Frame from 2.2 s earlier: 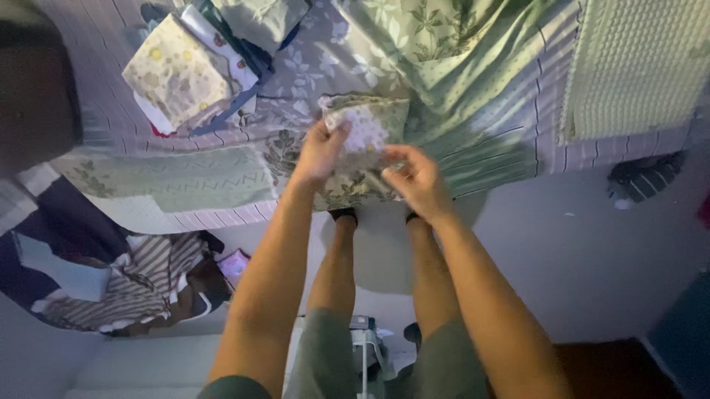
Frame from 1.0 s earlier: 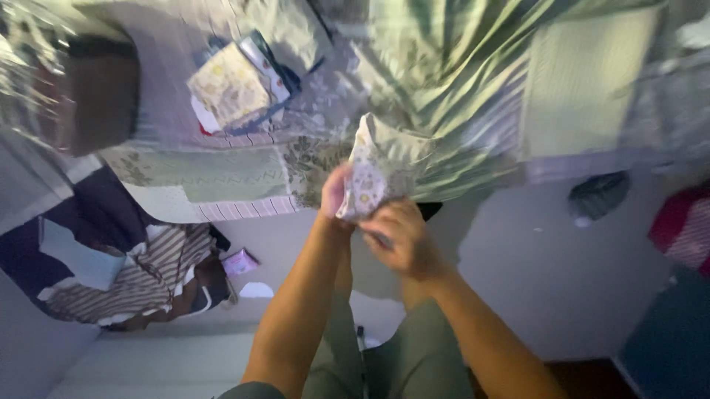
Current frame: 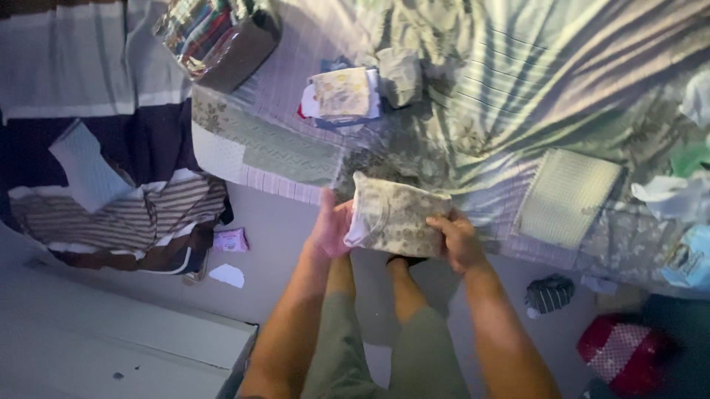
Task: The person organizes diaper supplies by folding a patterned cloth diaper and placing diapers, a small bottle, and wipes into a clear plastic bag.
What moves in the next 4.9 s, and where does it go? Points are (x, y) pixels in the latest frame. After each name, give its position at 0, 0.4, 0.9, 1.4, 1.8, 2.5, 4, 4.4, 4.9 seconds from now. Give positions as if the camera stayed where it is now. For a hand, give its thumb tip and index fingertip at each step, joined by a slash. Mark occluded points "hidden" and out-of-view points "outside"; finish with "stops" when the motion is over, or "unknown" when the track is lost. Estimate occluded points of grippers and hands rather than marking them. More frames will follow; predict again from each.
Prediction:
folded patterned baby cloth: (397, 218) (339, 126) (312, 65) (338, 82) stops
left hand: (323, 191)/(378, 200) (335, 133)/(328, 122) (332, 94)/(323, 64) (355, 130)/(337, 84) (355, 146)/(323, 101) (472, 275)/(462, 214) (564, 387)/(541, 330) (645, 392)/(613, 287) outside
right hand: (434, 217)/(428, 208) (375, 145)/(379, 140) (361, 89)/(364, 70) (355, 134)/(374, 89) (363, 144)/(381, 106) (445, 250)/(432, 217) (669, 364)/(629, 367) (594, 327)/(555, 280) outside

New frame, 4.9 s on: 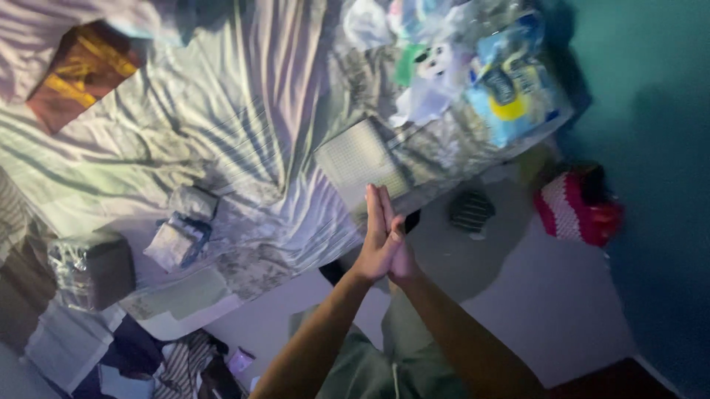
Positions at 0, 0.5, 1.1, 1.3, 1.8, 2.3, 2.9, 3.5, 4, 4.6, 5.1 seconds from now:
white diaper with colorful print: (413, 18) (413, 18) (413, 18) (413, 18) (408, 22) (413, 21) (459, 82) (527, 159) (540, 151) (488, 162) (437, 154)
left hand: (402, 229)/(371, 189) (455, 170)/(439, 122) (364, 59)/(372, 51) (377, 53)/(374, 45) (387, 54)/(397, 35) (401, 40)/(395, 29) (423, 90)/(432, 87) (488, 150)/(502, 135) (544, 180)/(528, 183) (467, 185)/(474, 180) (427, 162)/(434, 155)
right hand: (404, 219)/(382, 191) (443, 161)/(429, 139) (458, 115)/(439, 110) (447, 109)/(430, 108) (443, 94)/(424, 97) (434, 86)/(429, 85) (480, 113)/(480, 102) (553, 203)/(550, 185) (544, 208)/(568, 189) (538, 180)/(532, 169) (489, 150)/(479, 150)

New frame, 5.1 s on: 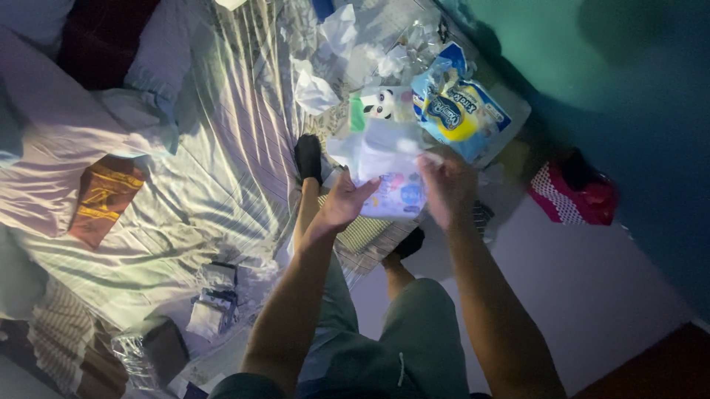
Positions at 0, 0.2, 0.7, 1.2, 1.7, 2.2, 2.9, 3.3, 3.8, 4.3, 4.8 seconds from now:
white diaper with colorful print: (388, 175) (394, 182) (407, 174) (426, 178) (428, 191) (439, 196) (400, 184) (381, 179) (376, 177) (384, 186) (378, 191)
left hand: (378, 186)/(385, 177) (381, 189)/(387, 181) (379, 199)/(383, 191) (407, 197)/(413, 187) (406, 199)/(405, 169) (419, 207)/(426, 180) (364, 184)/(377, 171) (365, 183)/(359, 167) (346, 183)/(345, 176) (352, 185)/(356, 169) (352, 186)/(364, 175)
right hand: (417, 160)/(416, 161) (439, 157)/(432, 149) (494, 164)/(492, 150) (481, 187)/(489, 176) (448, 191)/(446, 192) (449, 210)/(445, 197) (465, 193)/(455, 169) (402, 219)/(412, 216) (420, 214)/(418, 213) (439, 204)/(421, 191) (446, 196)/(417, 190)

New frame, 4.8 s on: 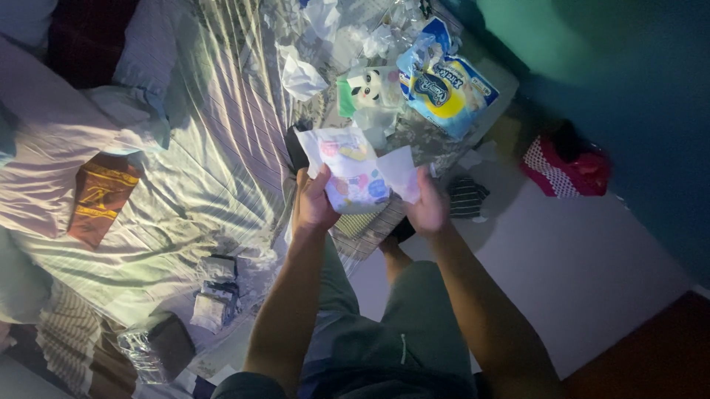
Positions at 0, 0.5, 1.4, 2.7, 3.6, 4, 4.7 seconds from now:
white diaper with colorful print: (353, 168) (370, 173) (387, 182) (387, 189) (395, 156) (409, 155) (379, 143)
clear plastic bag with small items: (383, 35) (383, 35) (383, 35) (383, 35) (383, 35) outside (293, 56)
left hand: (327, 165)/(339, 154) (335, 179)/(350, 156) (358, 179)/(370, 176) (373, 200)/(371, 193) (392, 33)/(385, 24) (363, 5)/(362, 2) (259, 111)/(262, 98)
right hand: (423, 169)/(394, 165) (407, 188)/(411, 169) (410, 173)/(397, 166) (392, 191)/(392, 177) (400, 156)/(404, 150) (414, 159)/(416, 150) (383, 147)/(387, 132)

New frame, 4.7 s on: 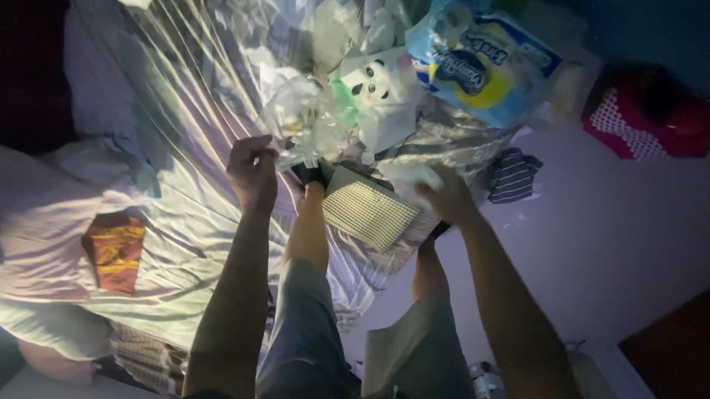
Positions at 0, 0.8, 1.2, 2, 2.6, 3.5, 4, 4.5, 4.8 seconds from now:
white diaper with colorful print: (413, 181) (422, 122) (416, 169) (527, 223) (562, 294) (441, 321) (427, 370) (401, 327) (404, 345)
white and green panda-print wrapper: (372, 85) (397, 102) (390, 122) (495, 169) (441, 237) (419, 290) (364, 344) (370, 377) (381, 398)
clear plastic bag with small items: (304, 120) (302, 151) (307, 151) (412, 178) (425, 290) (386, 244) (331, 278) (352, 306) (380, 318)
left hand: (267, 154)/(269, 140) (270, 186)/(272, 173) (274, 188)/(280, 172) (386, 220)/(391, 200) (406, 267)/(412, 252) (351, 284)/(352, 284) (331, 324)/(315, 335) (315, 347)/(303, 346) (319, 327)/(313, 314)
right hand: (417, 187)/(423, 167) (417, 126)/(431, 101) (412, 156)/(418, 144) (501, 217)/(514, 189) (586, 300)/(580, 252) (442, 320)/(424, 312) (400, 374)/(359, 285) (390, 373)/(379, 352) (401, 393)/(395, 379)

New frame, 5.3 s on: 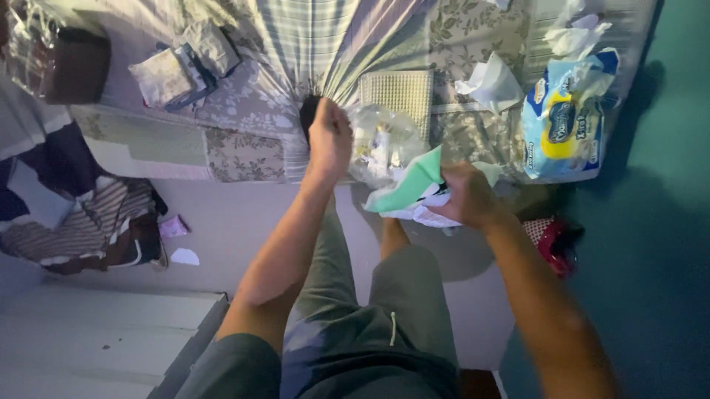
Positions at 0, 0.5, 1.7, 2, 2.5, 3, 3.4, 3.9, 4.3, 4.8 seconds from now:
white diaper with colorful print: (444, 211) (439, 213) (482, 176) (489, 171) (496, 191) (444, 244) (421, 213) (422, 212) (423, 165) (413, 162)
white and green panda-print wrapper: (413, 191) (410, 192) (415, 212) (420, 200) (529, 139) (408, 194) (431, 148) (446, 154) (453, 141) (441, 150)
clear plastic bag with small items: (384, 144) (393, 152) (401, 163) (397, 162) (398, 146) (409, 125) (415, 132) (426, 141) (437, 151) (432, 160)
left hand: (338, 113)/(341, 117) (360, 138)/(361, 133) (355, 150)/(377, 82) (380, 132)/(376, 126) (373, 137)/(376, 124) (379, 122)/(385, 137) (402, 174)/(389, 177) (391, 181)/(387, 184) (418, 215)/(416, 209) (421, 227)/(428, 219)
right hand: (422, 206)/(423, 176) (415, 214)/(422, 183) (438, 223)/(432, 196) (440, 210)/(436, 184) (512, 171)/(524, 147) (423, 207)/(408, 194) (441, 158)/(429, 155) (441, 179)/(429, 166) (450, 154)/(450, 142) (473, 160)/(440, 149)

